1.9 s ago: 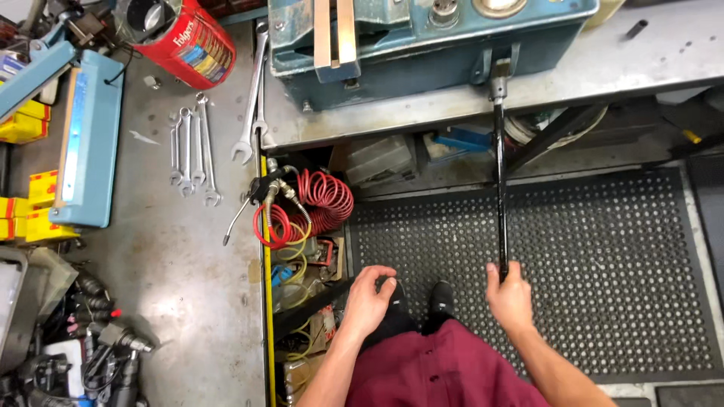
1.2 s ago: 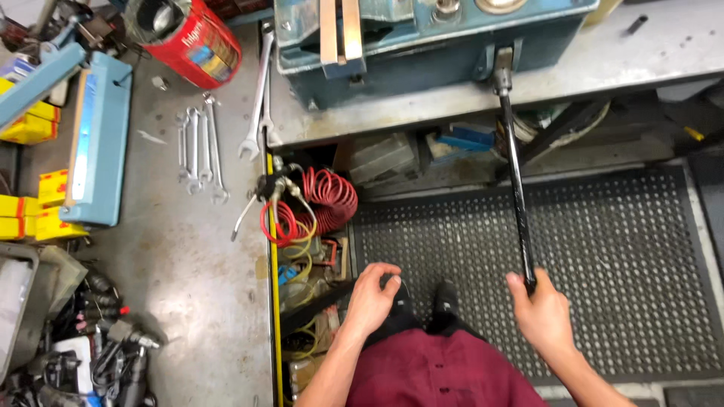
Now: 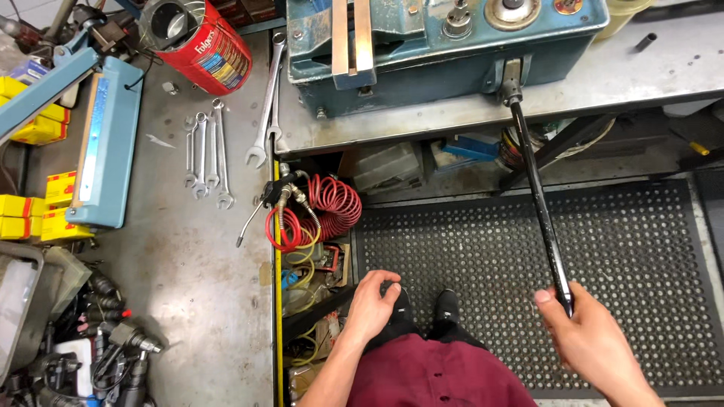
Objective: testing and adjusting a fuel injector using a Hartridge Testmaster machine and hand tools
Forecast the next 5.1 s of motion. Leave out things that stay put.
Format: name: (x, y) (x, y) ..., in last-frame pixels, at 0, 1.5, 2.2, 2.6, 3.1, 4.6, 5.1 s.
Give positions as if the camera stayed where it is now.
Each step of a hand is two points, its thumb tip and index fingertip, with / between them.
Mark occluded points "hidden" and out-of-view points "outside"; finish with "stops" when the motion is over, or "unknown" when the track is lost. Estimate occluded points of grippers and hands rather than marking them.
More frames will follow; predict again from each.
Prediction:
long black pump lever: (541, 203) (529, 197) (519, 200) (514, 196) (517, 192) (518, 195) (508, 195)
right hand: (539, 297)/(547, 308) (531, 296)/(539, 305) (510, 288)/(520, 298) (503, 280)/(511, 291) (508, 282)/(517, 292) (507, 288)/(518, 294) (495, 275)/(506, 282)

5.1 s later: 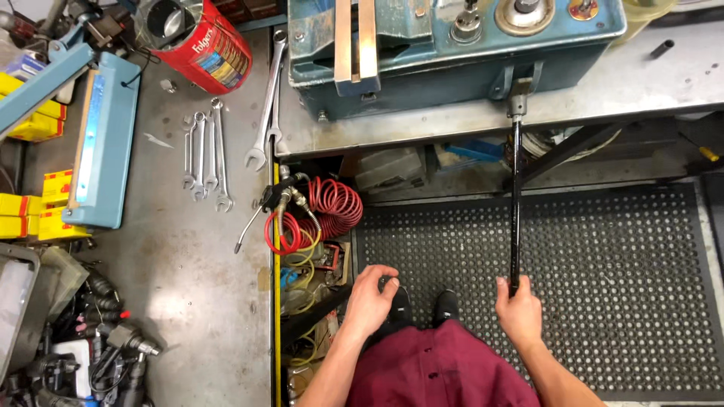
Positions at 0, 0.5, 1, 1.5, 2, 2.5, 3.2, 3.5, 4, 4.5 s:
long black pump lever: (516, 198) (544, 205) (520, 196) (522, 189) (525, 190) (522, 177) (522, 180) (512, 178) (529, 177) (510, 178)
left hand: (395, 284)/(395, 278) (396, 290)/(398, 284) (417, 283)/(418, 278) (408, 276)/(410, 270) (405, 275)/(405, 269) (408, 293)/(409, 285) (418, 307)/(418, 299) (410, 304)/(410, 296) (421, 287)/(421, 277) (434, 283)/(432, 262)
right hand: (499, 280)/(511, 287) (542, 308)/(547, 319) (510, 285)/(517, 310) (509, 285)/(514, 303) (510, 291)/(519, 313) (506, 277)/(519, 297) (514, 288)/(522, 301) (502, 278)/(511, 289) (533, 291)/(539, 313) (505, 283)/(514, 294)

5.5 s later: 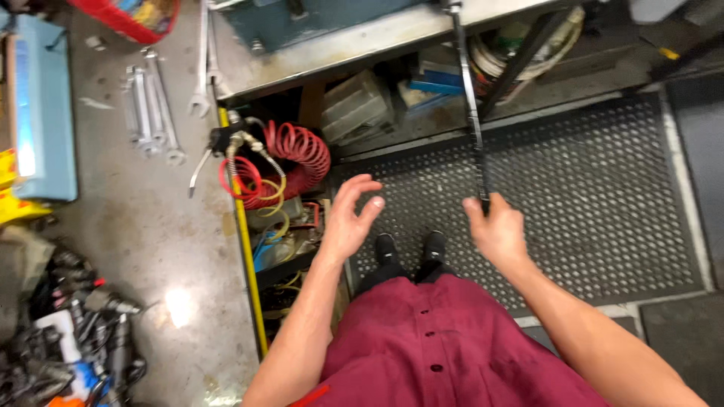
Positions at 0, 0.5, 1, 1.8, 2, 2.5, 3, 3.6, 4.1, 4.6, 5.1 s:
long black pump lever: (471, 102) (459, 98) (478, 98) (517, 140) (517, 140) (517, 140) (508, 156) (435, 115) outside (149, 48) outside
largest silver combination wrench: (203, 54) (203, 54) (203, 54) (203, 54) (203, 54) (203, 54) (203, 54) (203, 54) (203, 54) (203, 54) (205, 31)
left hand: (380, 203)/(379, 188) (377, 201)/(375, 185) (384, 206)/(381, 193) (304, 89)/(308, 80) (254, 15)/(260, 4) outside outside (336, 5)/(351, 5) (282, 98)/(277, 83) (228, 67)/(242, 88) (225, 50)/(217, 46)
right hand: (465, 200)/(480, 211) (460, 192)/(469, 199) (480, 195)/(489, 209) outside outside outside (466, 41)/(483, 46) (425, 110)/(422, 108) outside (251, 155)/(260, 159) (257, 119)/(257, 118)

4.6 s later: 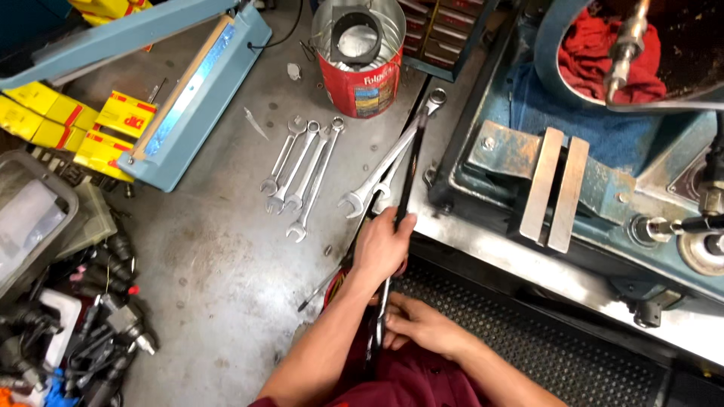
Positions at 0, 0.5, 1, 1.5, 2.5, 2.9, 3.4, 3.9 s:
long black pump lever: (399, 226) (440, 151) (537, 58) (537, 58) (537, 58) hidden hidden hidden
largest silver combination wrench: (391, 155) (402, 143) (394, 145) (439, 164) (637, 56) (692, 26) outside outside
large silver combination wrench: (391, 175) (390, 162) (389, 151) (420, 181) outside outside outside outside
left hand: (414, 216)/(405, 228) (405, 171)/(399, 158) (391, 167)/(385, 152) (407, 209)/(406, 208) outside outside outside outside
right hand: (383, 315)/(377, 303) (395, 257)/(390, 247) (419, 236)/(409, 232) (438, 183)/(427, 175) unknown

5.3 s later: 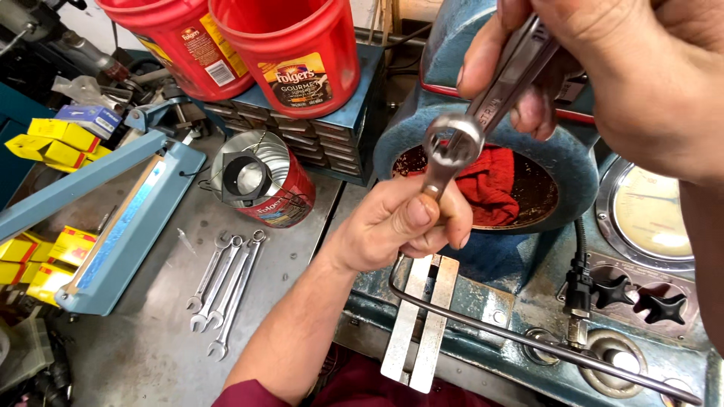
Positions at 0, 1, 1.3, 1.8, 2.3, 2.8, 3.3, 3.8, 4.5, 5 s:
largest silver combination wrench: (509, 79) (549, 103) hidden (628, 279) (608, 247) (297, 282) (307, 250) (311, 258) (305, 250) (295, 262)
large silver combination wrench: (431, 192) (425, 186) (429, 185) (363, 164) (230, 185) (259, 227) (302, 251) (304, 262) (294, 254) (280, 259)
left hand: (432, 195)/(465, 241) (421, 190)/(447, 238) (424, 196)/(443, 240) (343, 154)/(374, 199) (258, 218)/(330, 238) (262, 213)/(317, 202) (317, 246)/(310, 254) (320, 262)/(313, 261) (320, 249)/(315, 237) (426, 200)/(458, 213)
right hand: outside/(495, 50) outside/(497, 79) outside/(585, 29) (697, 277)/(607, 278) (721, 309)/(664, 289) (310, 343)/(263, 314) (443, 189)/(428, 195) (461, 184)/(439, 173) (453, 178)/(437, 165) (468, 162)/(453, 151)

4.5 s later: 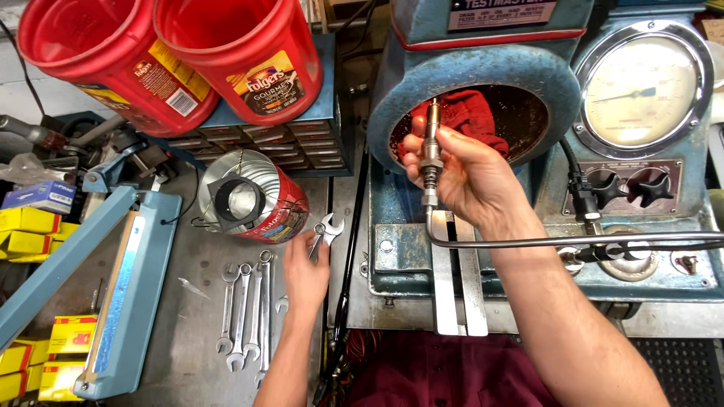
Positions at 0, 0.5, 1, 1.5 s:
left hand: (327, 250)/(317, 241) (423, 164)/(455, 166) (430, 153)/(448, 168) (412, 146)/(440, 173)
right hand: (441, 136)/(420, 129) (448, 117)/(430, 112) (445, 112)/(430, 110) (430, 113)/(427, 112)

